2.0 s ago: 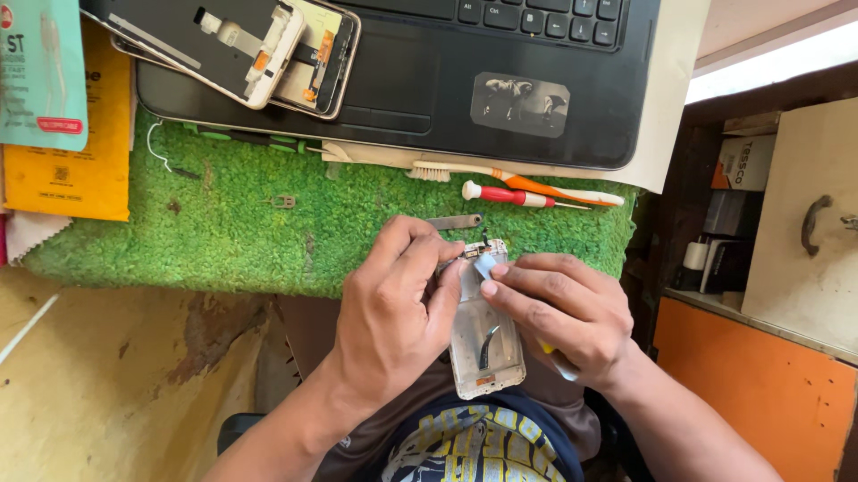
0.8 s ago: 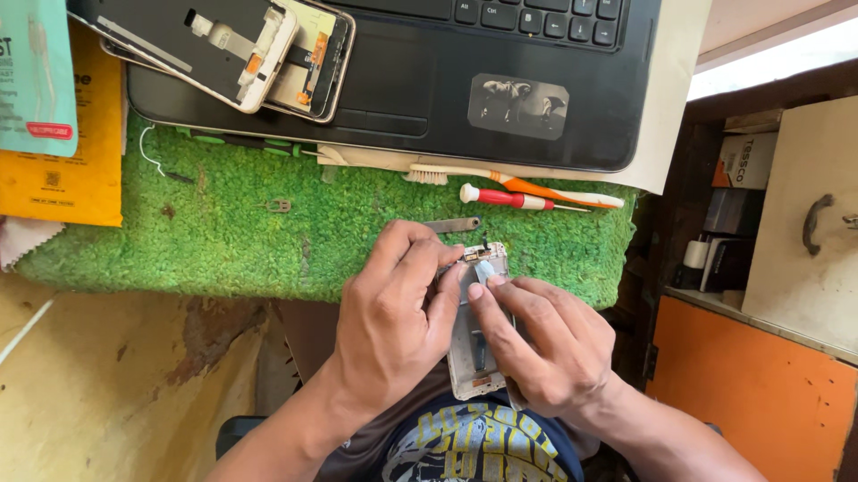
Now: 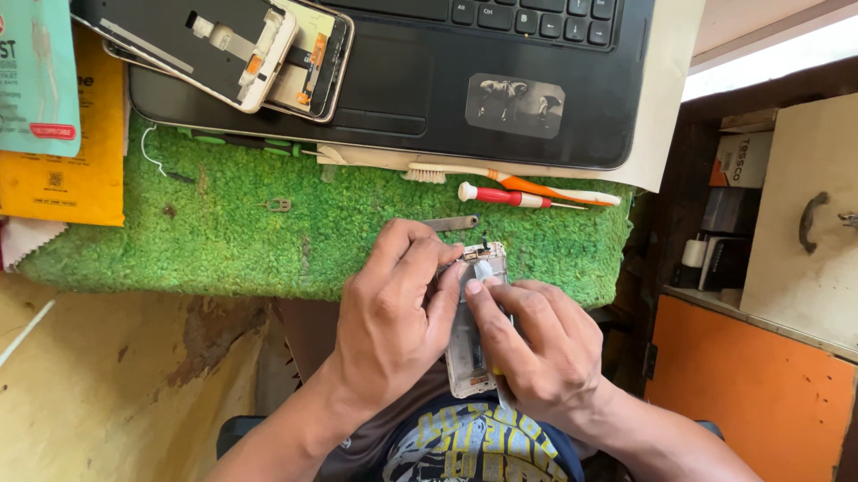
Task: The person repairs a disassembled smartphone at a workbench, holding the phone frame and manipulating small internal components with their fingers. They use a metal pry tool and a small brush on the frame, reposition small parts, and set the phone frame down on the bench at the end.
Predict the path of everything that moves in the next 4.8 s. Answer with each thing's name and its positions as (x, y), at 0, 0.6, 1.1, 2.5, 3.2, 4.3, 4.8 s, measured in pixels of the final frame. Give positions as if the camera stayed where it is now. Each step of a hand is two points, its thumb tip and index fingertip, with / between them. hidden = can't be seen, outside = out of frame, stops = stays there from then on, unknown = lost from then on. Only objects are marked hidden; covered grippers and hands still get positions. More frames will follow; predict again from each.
metal pry tool with blue and yellow stripes: (495, 333) (494, 335) (496, 330) (504, 333) (519, 326) (547, 314) (578, 295)
right hand: (490, 324)/(474, 280) (488, 334)/(473, 280) (490, 328)/(476, 276) (497, 335)/(476, 285) (505, 326)/(482, 288) (525, 307)/(496, 292) (531, 285)/(526, 270)

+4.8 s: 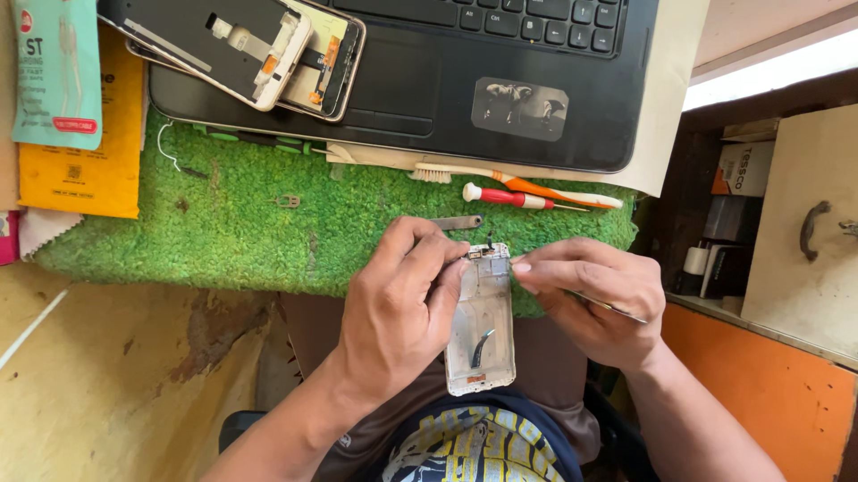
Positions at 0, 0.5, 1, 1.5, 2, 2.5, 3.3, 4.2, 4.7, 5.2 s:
metal pry tool with blue and yellow stripes: (576, 292) (568, 292) (566, 300) (548, 320) (537, 314) (525, 329) (510, 333) (558, 302) (532, 290) (532, 290)
orange and white toothbrush: (517, 183) (517, 183) (517, 183) (517, 183) (517, 183) (517, 183) (517, 183) (517, 183) (517, 183) (530, 202)
left hand: (460, 266)/(459, 249) (459, 265)/(460, 245) (460, 270)/(460, 250) (459, 268)/(461, 249) (459, 266)/(462, 247) (460, 266)/(460, 247) (460, 268)/(460, 248) (456, 268)/(457, 241) (433, 278)/(430, 250) (438, 276)/(433, 268)
right hand: (531, 282)/(526, 266) (532, 289)/(518, 272) (536, 295)/(516, 285) (522, 306)/(505, 294) (505, 311)/(493, 293) (500, 307)/(492, 287) (502, 335)/(484, 293) (540, 291)/(527, 267) (565, 263)/(563, 239) (570, 226)/(574, 213)

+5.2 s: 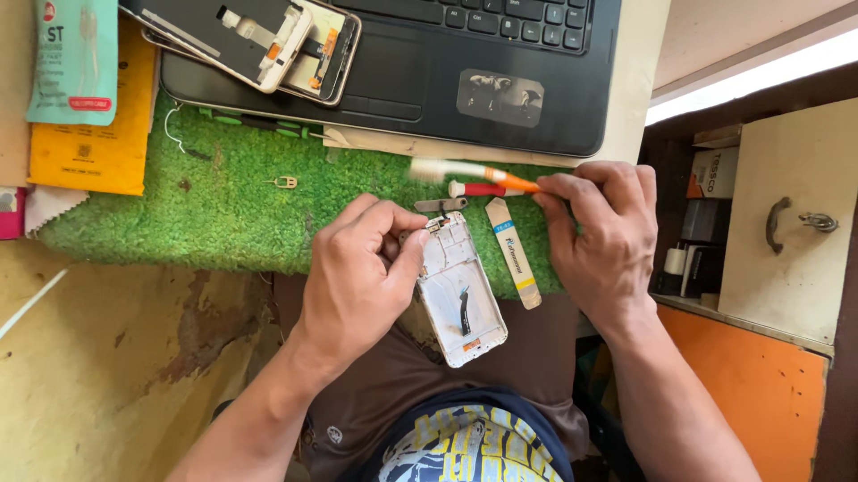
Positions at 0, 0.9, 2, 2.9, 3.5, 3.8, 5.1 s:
metal pry tool with blue and yellow stripes: (513, 253) (513, 253) (513, 253) (513, 253) (513, 253) (513, 253) (523, 225)
orange and white toothbrush: (511, 181) (543, 227) (542, 235) (519, 192) stops
left hand: (424, 235)/(420, 227) (420, 234)/(417, 222) (421, 232)/(420, 223) (432, 237)/(436, 225) (458, 242)/(464, 216) (462, 240)/(464, 217) (457, 236)/(454, 215)
right hand: (545, 191)/(548, 177) (591, 226)/(557, 208) (596, 227)/(563, 208) (474, 243)/(471, 226) (476, 236)/(483, 222) (478, 233)/(484, 219) (523, 230)/(529, 203)

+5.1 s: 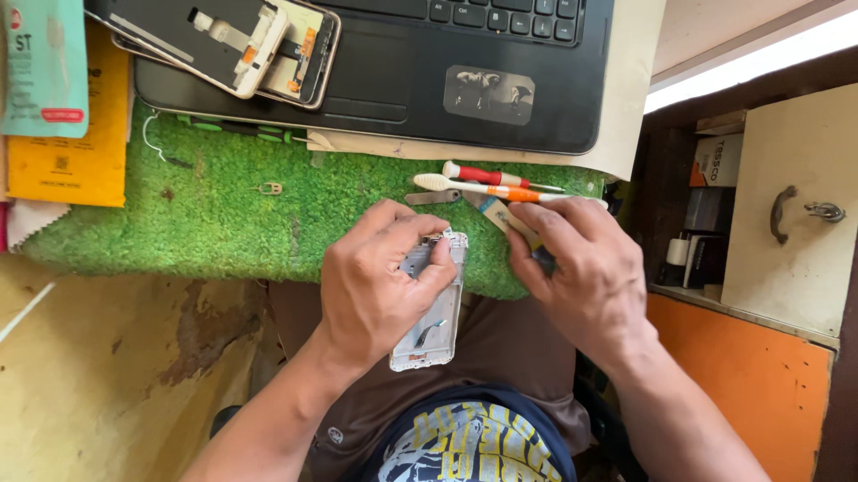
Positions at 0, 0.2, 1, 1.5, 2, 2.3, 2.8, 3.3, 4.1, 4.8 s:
white smartphone frame: (433, 303) (428, 306) (423, 294) (426, 282) (430, 277) (430, 280) stops
metal pry tool with blue and yellow stripes: (515, 228) (510, 218) (507, 211) stops
small flat metal blade: (433, 197) (433, 197) (458, 233) (453, 232) (455, 232) (453, 232) (450, 230) (450, 232) (461, 229) (460, 235)
right hand: (513, 237)/(518, 209) (479, 227)/(467, 202) (473, 242)/(472, 223) (473, 243)/(465, 222) (474, 240)/(467, 220) (476, 247)/(462, 219) (476, 245)/(463, 217) (477, 249)/(465, 216) (482, 232)/(477, 213) (482, 250)/(472, 226)

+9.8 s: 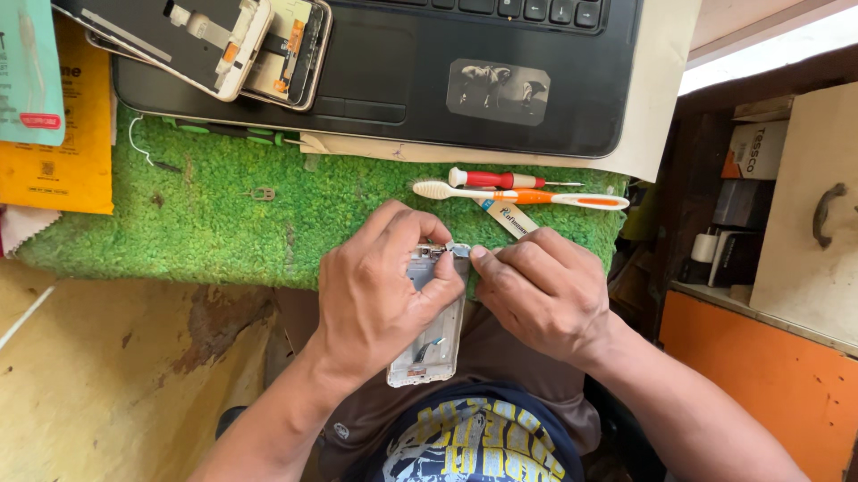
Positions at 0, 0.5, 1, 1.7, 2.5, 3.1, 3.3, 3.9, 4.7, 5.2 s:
white smartphone frame: (432, 316) (432, 316) (431, 317) (431, 317) (431, 316) (431, 317) (430, 315) (427, 310) (437, 298) (437, 305)
small flat metal blade: (464, 250) (463, 253) (461, 246) (460, 248) (460, 247) (464, 248) (467, 245) (476, 246) (485, 249) (471, 240)
left hand: (452, 264)/(438, 236) (452, 262)/(441, 236) (452, 260)/(437, 235) (452, 262)/(440, 239) (452, 264)/(438, 236) (449, 262)/(437, 239) (449, 261)/(438, 235) (458, 261)/(459, 232) (436, 228)/(399, 222) (462, 253)/(429, 234)
right hand: (482, 268)/(476, 253) (481, 261)/(478, 251) (479, 261)/(474, 249) (481, 268)/(472, 249) (481, 262)/(473, 246) (483, 261)/(478, 252) (484, 256)/(487, 251) (496, 250)/(490, 242) (501, 251)/(495, 244) (492, 250)/(488, 237)

